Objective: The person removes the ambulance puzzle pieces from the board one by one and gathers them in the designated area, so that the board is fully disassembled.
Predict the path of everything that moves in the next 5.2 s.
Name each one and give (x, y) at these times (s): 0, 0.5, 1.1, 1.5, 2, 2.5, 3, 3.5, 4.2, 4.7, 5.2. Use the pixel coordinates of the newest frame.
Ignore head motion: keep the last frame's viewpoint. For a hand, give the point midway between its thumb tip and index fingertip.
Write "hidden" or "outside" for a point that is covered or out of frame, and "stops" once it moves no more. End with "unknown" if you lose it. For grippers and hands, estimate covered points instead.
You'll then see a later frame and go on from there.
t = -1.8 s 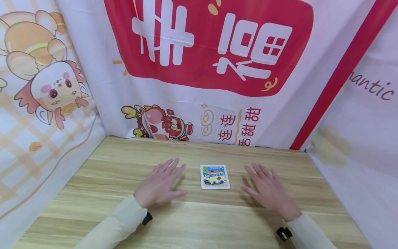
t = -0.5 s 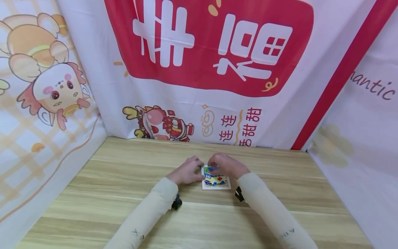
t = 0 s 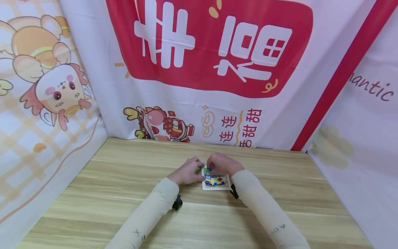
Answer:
green puzzle piece: (207, 171) (207, 171) (207, 171) (207, 170) (208, 171) (208, 169) (225, 160) (240, 164) (240, 165) (241, 166) hidden
right hand: (206, 172) (206, 172) (207, 171) (208, 171) (206, 169) (207, 166) (225, 156) (241, 160) (239, 162) (237, 162) (221, 164)

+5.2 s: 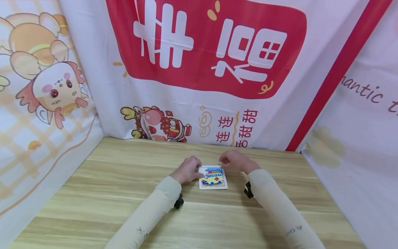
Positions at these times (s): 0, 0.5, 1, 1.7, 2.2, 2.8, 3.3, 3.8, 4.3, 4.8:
blue puzzle piece with red tab: (211, 170) (210, 170) (210, 170) (210, 170) (209, 170) (211, 170) (210, 169) (210, 169) (221, 163) (243, 163)
right hand: (217, 164) (209, 172) (209, 172) (209, 172) (210, 171) (211, 171) (209, 170) (210, 165) (219, 159) (242, 159)

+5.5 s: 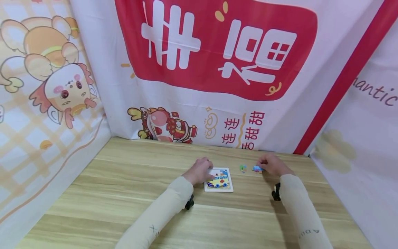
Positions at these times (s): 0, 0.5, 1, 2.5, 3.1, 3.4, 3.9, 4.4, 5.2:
blue and white corner puzzle piece: (225, 172) (225, 172) (225, 172) (224, 172) (224, 172) (224, 172) (226, 171) (254, 164) (271, 170)
left hand: (211, 173) (211, 173) (211, 173) (216, 174) stops
right hand: (255, 166) (255, 166) (242, 166) (223, 174) (223, 174) (222, 172) (224, 166) (251, 161) (269, 167)

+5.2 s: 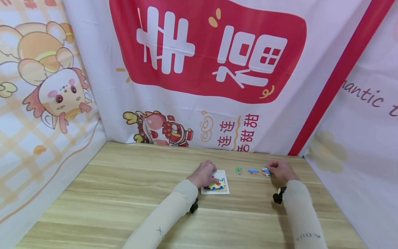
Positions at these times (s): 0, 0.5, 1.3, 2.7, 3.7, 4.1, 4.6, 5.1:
ambulance windshield puzzle piece: hidden hidden (208, 180) (207, 182) (207, 181) (209, 179) (223, 172) (241, 173)
left hand: (215, 176) (215, 176) (205, 175) (202, 181) stops
right hand: (264, 168) (264, 169) (231, 170) (207, 181) (206, 177) (208, 175) (222, 169) (241, 170)

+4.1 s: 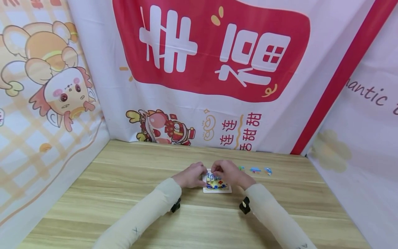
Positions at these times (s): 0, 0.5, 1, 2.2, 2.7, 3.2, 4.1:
ambulance windshield puzzle piece: (211, 177) (226, 171) (244, 171) (244, 180) hidden hidden hidden
right hand: (210, 173) (225, 168) (243, 168) (239, 174) (218, 178) (215, 180) (215, 178)

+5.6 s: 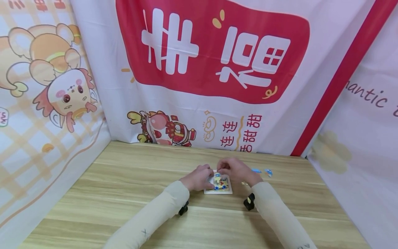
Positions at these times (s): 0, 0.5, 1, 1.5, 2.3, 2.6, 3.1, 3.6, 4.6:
yellow puzzle piece with blue windows: (218, 178) (239, 173) (260, 180) (260, 182) (260, 184) (260, 184) hidden hidden hidden
left hand: (211, 182) (212, 181) (212, 181) (211, 181) (212, 181) (212, 181) (212, 181) (219, 182) (219, 181)
right hand: (216, 171) (237, 167) (258, 173) (257, 176) (252, 175) (237, 175) (222, 180) (223, 180) (231, 172)

